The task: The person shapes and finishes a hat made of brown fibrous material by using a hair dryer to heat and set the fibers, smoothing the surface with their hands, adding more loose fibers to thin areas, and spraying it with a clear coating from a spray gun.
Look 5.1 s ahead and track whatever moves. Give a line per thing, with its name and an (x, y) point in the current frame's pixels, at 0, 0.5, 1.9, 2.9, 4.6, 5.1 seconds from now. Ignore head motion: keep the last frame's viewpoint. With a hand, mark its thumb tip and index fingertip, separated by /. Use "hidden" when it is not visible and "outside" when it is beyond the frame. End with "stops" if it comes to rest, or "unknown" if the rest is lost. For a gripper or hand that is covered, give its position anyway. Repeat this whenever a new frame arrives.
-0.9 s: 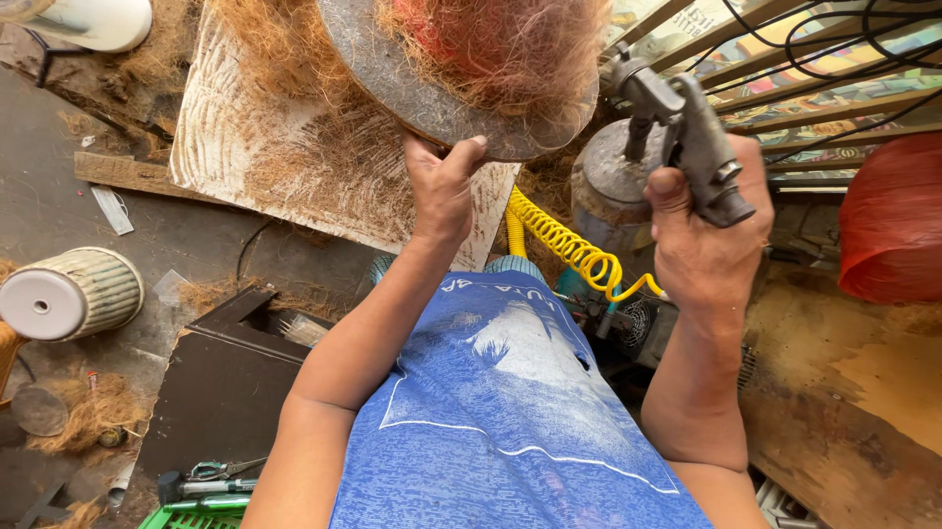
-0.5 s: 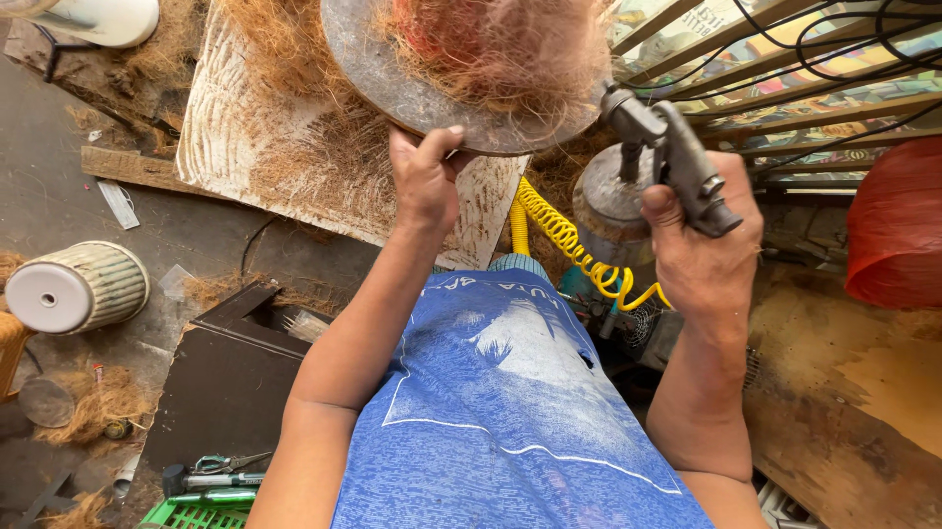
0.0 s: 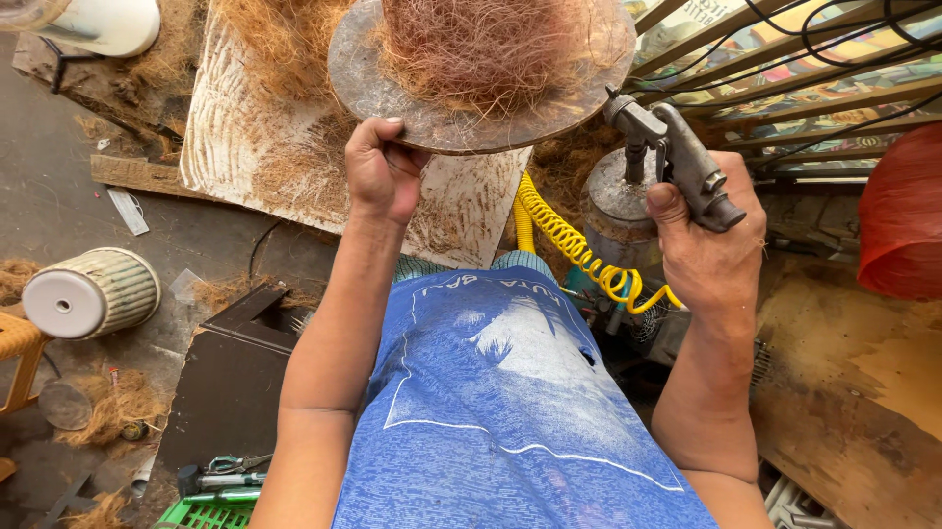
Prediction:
brown fiber hat on mold: (480, 56) (474, 69) (441, 63) (429, 70) (495, 188) (488, 186)
metal spray gun with yellow coiled hose: (652, 165) (662, 149) (560, 191) (613, 116) hidden hidden
left hand: (398, 126)/(394, 121) (388, 130)/(379, 137) (416, 135)/(389, 123) (447, 165)/(397, 136) (416, 247)/(416, 230) (404, 239)/(398, 220)
right hand: (660, 176)/(680, 176) (673, 172)/(692, 159) (556, 207)/(588, 185) (629, 129)/(648, 106) unknown

